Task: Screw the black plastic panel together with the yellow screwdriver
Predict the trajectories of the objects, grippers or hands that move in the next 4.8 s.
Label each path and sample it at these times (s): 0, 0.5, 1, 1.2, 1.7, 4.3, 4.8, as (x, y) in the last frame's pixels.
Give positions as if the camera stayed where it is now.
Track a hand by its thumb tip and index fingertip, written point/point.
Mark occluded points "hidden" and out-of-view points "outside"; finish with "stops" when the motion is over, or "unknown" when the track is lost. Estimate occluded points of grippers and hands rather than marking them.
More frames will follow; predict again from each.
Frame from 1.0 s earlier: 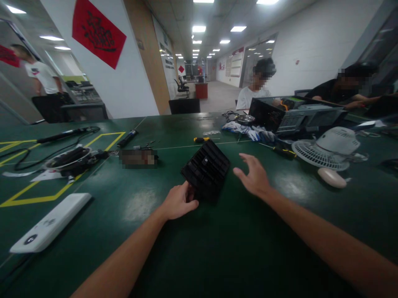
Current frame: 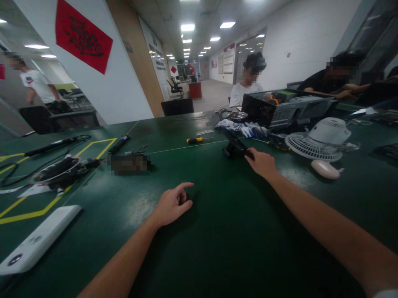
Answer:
black plastic panel: (239, 145) (261, 135) (277, 140) (277, 140) (273, 122) hidden hidden
left hand: (190, 202)/(193, 187) (191, 202)/(193, 191) (191, 202)/(194, 194) (191, 202)/(194, 194) (190, 193)/(190, 182) unknown
right hand: (246, 156)/(247, 153) (264, 147)/(267, 146) (277, 143)/(281, 140) (277, 142)/(282, 141) (262, 137)/(263, 137) (258, 141)/(259, 138) (275, 146)/(277, 145)

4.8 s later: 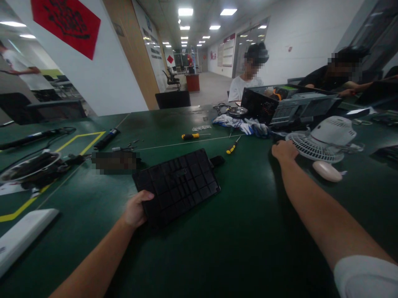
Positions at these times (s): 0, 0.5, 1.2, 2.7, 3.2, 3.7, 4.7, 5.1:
black plastic panel: hidden hidden (192, 216) (188, 192) (192, 191) (190, 194) (186, 197) (185, 197)
small black plastic bracket: (216, 161) (216, 161) (209, 164) hidden (213, 157) (196, 183) (192, 186) (190, 186)
right hand: (274, 145)/(276, 144) (262, 148)/(258, 145) (204, 169)/(209, 157) unknown

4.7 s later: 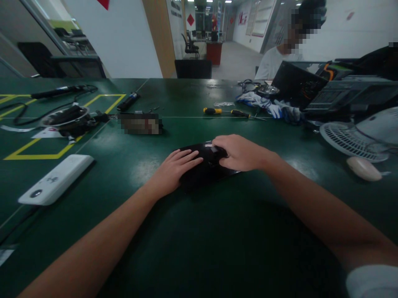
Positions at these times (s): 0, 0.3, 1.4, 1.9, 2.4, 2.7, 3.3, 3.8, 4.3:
black plastic panel: (205, 166) (204, 166) (207, 166) (211, 168) (210, 167) (212, 167) (213, 165) (211, 167) (209, 168)
small black plastic bracket: (217, 155) (215, 155) (217, 151) (215, 153) (212, 151) (209, 149) (230, 137) (224, 152) (214, 155)
right hand: (219, 160)/(219, 157) (217, 160)/(216, 158) (205, 143)/(216, 154) (215, 146)/(212, 142) (216, 137)/(211, 136) (211, 132)/(215, 141) (232, 145)/(226, 139) (226, 158)/(218, 155) (218, 159)/(211, 155)

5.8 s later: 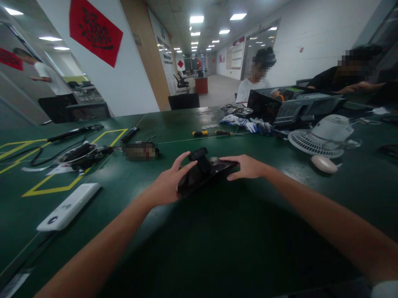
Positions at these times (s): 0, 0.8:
black plastic panel: (208, 176) (201, 171)
left hand: (185, 190)/(198, 162) (180, 167)/(183, 167)
right hand: (227, 175)/(219, 161) (216, 161)/(214, 159)

